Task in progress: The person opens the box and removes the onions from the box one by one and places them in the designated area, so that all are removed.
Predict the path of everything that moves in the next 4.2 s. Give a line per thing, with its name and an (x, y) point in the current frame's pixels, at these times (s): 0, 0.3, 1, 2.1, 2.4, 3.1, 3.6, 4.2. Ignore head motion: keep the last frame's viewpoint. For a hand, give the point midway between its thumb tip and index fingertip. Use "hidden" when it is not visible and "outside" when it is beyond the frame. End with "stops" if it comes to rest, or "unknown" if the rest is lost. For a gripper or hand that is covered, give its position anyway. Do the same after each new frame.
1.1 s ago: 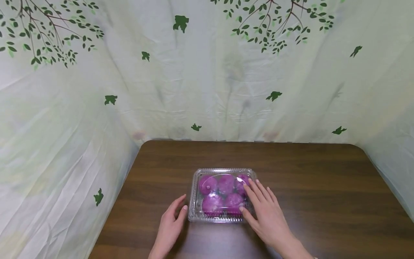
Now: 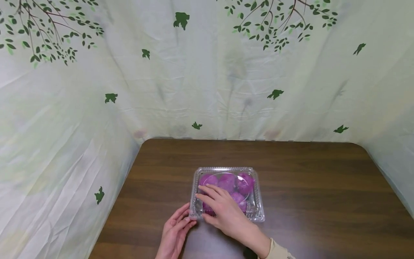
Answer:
right hand: (192, 205) (185, 209) (184, 216) (184, 215) (184, 215) (183, 214) (184, 211) (190, 205)

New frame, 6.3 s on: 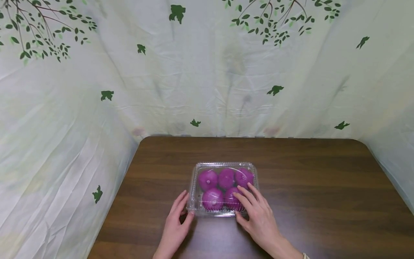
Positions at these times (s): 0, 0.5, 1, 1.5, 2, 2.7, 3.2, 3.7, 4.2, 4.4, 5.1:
clear plastic clamshell box: (224, 189) (226, 188) (226, 188) (225, 186) (225, 184) (225, 178) stops
left hand: (187, 202) (195, 195) unknown
right hand: (229, 204) (230, 202) (238, 196) (242, 192) (249, 159) (247, 142) (247, 146) (246, 151) (245, 154) (246, 156) (239, 172)

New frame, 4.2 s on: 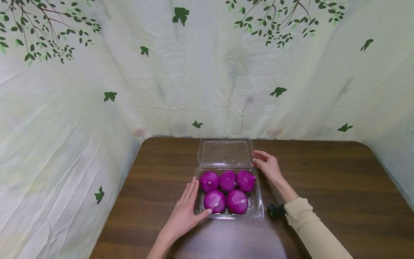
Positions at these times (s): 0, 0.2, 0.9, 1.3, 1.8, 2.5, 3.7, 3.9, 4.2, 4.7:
purple onion: (246, 181) (246, 181) (246, 181) (246, 181) (246, 182) (246, 180) (267, 176) (272, 177) (276, 180) (278, 181)
right hand: (247, 155) (248, 158) (241, 174) (239, 179) (239, 182) (239, 181) (258, 177) (264, 177) (268, 181) (268, 180)

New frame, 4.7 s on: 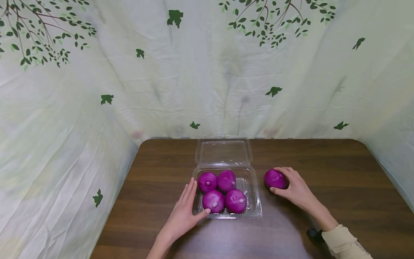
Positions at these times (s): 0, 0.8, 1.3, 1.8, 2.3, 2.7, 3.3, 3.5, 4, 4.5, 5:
right hand: (266, 179) (268, 181) (271, 183) (267, 181) (253, 187) (240, 192) (224, 199) (223, 199) (223, 200) (223, 199) (225, 196)

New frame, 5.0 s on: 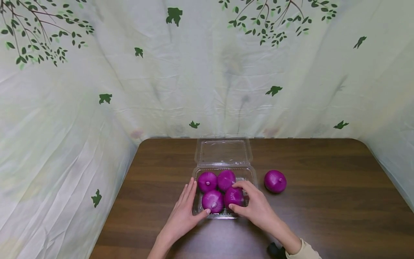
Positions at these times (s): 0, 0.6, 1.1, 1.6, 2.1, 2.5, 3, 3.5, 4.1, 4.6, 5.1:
purple onion: (234, 199) (238, 194) (244, 192) (256, 186) (271, 180) (283, 176) (295, 172) (301, 171) (301, 173) (300, 177) (301, 184)
right hand: (225, 197) (231, 190) (239, 188) (251, 183) (268, 176) (277, 173) (289, 169) (295, 168) (293, 169) (295, 175) (295, 181)

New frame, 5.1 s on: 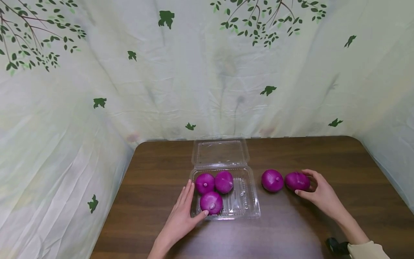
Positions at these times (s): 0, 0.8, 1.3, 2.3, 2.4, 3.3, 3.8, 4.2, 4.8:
right hand: (292, 180) (293, 181) (293, 181) (293, 180) (293, 180) (268, 181) (250, 185) (236, 185) (221, 180)

